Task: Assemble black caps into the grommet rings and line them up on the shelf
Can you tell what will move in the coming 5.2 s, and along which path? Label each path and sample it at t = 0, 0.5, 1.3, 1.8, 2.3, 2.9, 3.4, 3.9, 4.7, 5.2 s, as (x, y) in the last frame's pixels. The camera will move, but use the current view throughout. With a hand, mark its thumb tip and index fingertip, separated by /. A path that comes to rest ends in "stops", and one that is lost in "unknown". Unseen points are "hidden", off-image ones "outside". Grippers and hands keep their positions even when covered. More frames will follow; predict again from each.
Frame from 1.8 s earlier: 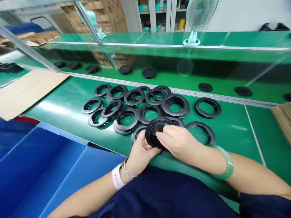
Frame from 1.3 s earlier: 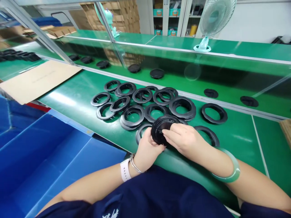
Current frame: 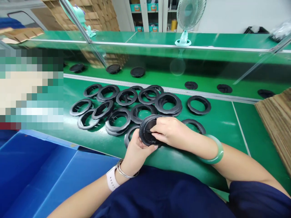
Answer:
black grommet ring: (152, 131) (153, 133) (149, 133) (147, 137) (148, 135) (216, 70) (196, 70) (154, 69) (155, 72) (155, 72)
black round cap: (153, 131) (154, 133) (149, 134) (147, 138) (148, 138) (215, 70) (196, 69) (154, 68) (155, 71) (155, 71)
black grommet ring: (165, 127) (165, 127) (165, 127) (165, 127) (165, 127) (165, 127) (154, 108) (154, 130) (154, 129) (157, 130)
black round cap: (191, 85) (191, 85) (191, 85) (191, 85) (191, 85) (191, 85) (191, 85) (191, 85) (174, 73) (164, 128)
left hand: (159, 145)/(149, 131) (158, 146)/(147, 131) (156, 146)/(143, 130) (149, 144)/(139, 126) (143, 135)/(138, 125) (172, 115)/(168, 107) (151, 116)/(153, 114) (145, 140)/(145, 134) (154, 143)/(146, 135) (161, 143)/(154, 127)
right hand: (152, 133)/(152, 133) (153, 137)/(153, 135) (154, 134)/(146, 127) (153, 124)/(153, 122) (150, 137)/(150, 124) (195, 78)/(194, 77) (193, 79)/(190, 78) (158, 77)/(159, 77) (174, 80)/(174, 79) (164, 130)/(159, 130)

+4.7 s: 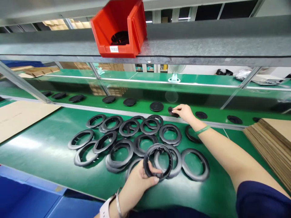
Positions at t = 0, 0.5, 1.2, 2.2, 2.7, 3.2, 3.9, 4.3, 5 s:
black grommet ring: (158, 162) (162, 162) (162, 163) (162, 164) (165, 167) (162, 173) (185, 141) (186, 128) (170, 107)
black round cap: (174, 111) (168, 162) (165, 164) (165, 165) (166, 168) (163, 177) (185, 140) (186, 127) (170, 106)
black grommet ring: (167, 160) (167, 160) (167, 160) (167, 160) (167, 160) (167, 160) (167, 160) (173, 162) (169, 172)
left hand: (160, 180)/(151, 169) (168, 180)/(158, 160) (168, 181)/(159, 165) (168, 180)/(157, 165) (162, 175)/(156, 160) (155, 175)/(153, 166) (167, 174)/(162, 160) (174, 174)/(175, 167) (162, 184)/(161, 172)
right hand: (172, 112)/(172, 111) (170, 163)/(165, 163) (168, 166)/(166, 168) (168, 166)/(162, 155) (167, 158)/(169, 157) (163, 175)/(164, 163) (180, 139)/(181, 132) (190, 124)/(186, 123) (173, 112)/(171, 110)

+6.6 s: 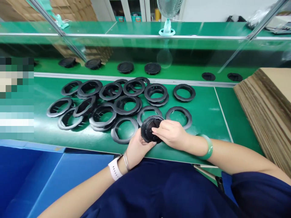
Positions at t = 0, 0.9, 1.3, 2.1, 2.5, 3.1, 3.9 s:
black grommet ring: (153, 129) (153, 129) (153, 129) (153, 130) (154, 130) (153, 132) (153, 136)
black round cap: (154, 129) (154, 129) (154, 129) (154, 129) (154, 130) (152, 133) (153, 137)
left hand: (157, 142)/(150, 130) (157, 141)/(150, 130) (157, 141)/(150, 129) (157, 142)/(150, 130) (157, 143)/(150, 131) (157, 148)/(148, 129) (151, 137)/(149, 132)
right hand: (156, 131)/(154, 131) (156, 131)/(155, 131) (155, 130)/(155, 131) (153, 132)/(153, 131) (155, 131)/(151, 126) (156, 123)/(157, 122) (154, 139)/(154, 128)

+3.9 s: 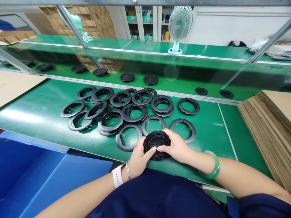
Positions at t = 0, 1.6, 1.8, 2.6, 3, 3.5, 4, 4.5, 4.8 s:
black grommet ring: (157, 145) (170, 81) stops
black round cap: (157, 147) (170, 81) stops
black grommet ring: (154, 127) hidden (162, 148) (155, 141) stops
black round cap: (201, 91) (197, 88) (196, 89) (158, 137) (157, 137) (157, 138) stops
right hand: (157, 149)/(158, 137) (190, 88)/(189, 85) (195, 89)/(194, 89) (159, 140)/(156, 140) (159, 141)/(156, 140) (159, 140)/(157, 139) (158, 141)/(157, 141) (159, 141)/(154, 136) (162, 133)/(160, 126)

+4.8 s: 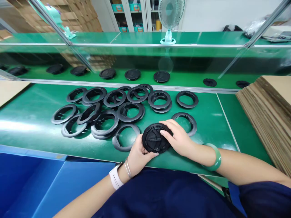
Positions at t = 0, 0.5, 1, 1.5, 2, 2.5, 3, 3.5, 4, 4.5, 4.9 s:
black grommet ring: (157, 138) (157, 142) (156, 143) (203, 86) (199, 75) (178, 77) stops
black round cap: (157, 139) (157, 143) (156, 145) (204, 85) (199, 75) (178, 76) stops
black grommet ring: (184, 124) (184, 124) (184, 124) (184, 124) (165, 137) (167, 137) (160, 134) (158, 131) stops
black round cap: (210, 82) (210, 82) (210, 82) (210, 82) (205, 81) (202, 81) (200, 83) (160, 129) stops
left hand: (159, 154)/(150, 136) (154, 145)/(150, 134) (154, 143)/(152, 135) (173, 141)/(184, 132) (164, 147)/(165, 143) (163, 147)/(162, 142) (161, 145)/(158, 138) (162, 143)/(153, 133) stops
right hand: (162, 131)/(159, 124) (159, 134)/(160, 132) (156, 146)/(159, 136) (210, 84)/(207, 82) (200, 78)/(199, 73) (197, 80)/(196, 77) (201, 79)/(199, 80) (162, 130)/(159, 130) (163, 132)/(159, 130) (163, 133)/(157, 132) (163, 134)/(156, 133)

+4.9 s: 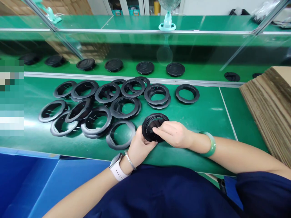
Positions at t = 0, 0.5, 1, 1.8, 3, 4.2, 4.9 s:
black grommet ring: (156, 128) (156, 128) (156, 128) (156, 131) (185, 92) (191, 68) (189, 68)
black round cap: (156, 128) (156, 128) (156, 128) (156, 132) (185, 92) (191, 67) (189, 68)
black grommet ring: (187, 94) (187, 94) (187, 94) (187, 94) hidden (171, 138) (169, 136)
black round cap: (232, 76) (232, 76) (232, 76) (232, 76) (232, 76) (232, 76) (213, 72)
left hand: (158, 141)/(150, 130) (158, 141)/(150, 131) (159, 141)/(150, 131) (157, 139)/(149, 125) (168, 132)/(166, 124) (169, 151)/(165, 139) (168, 146)/(165, 140)
right hand: (160, 133)/(152, 132) (158, 130)/(155, 130) (159, 129)/(152, 123) (159, 122)/(159, 121) (186, 92)/(185, 86) (193, 72)/(193, 67) (212, 71)/(211, 73)

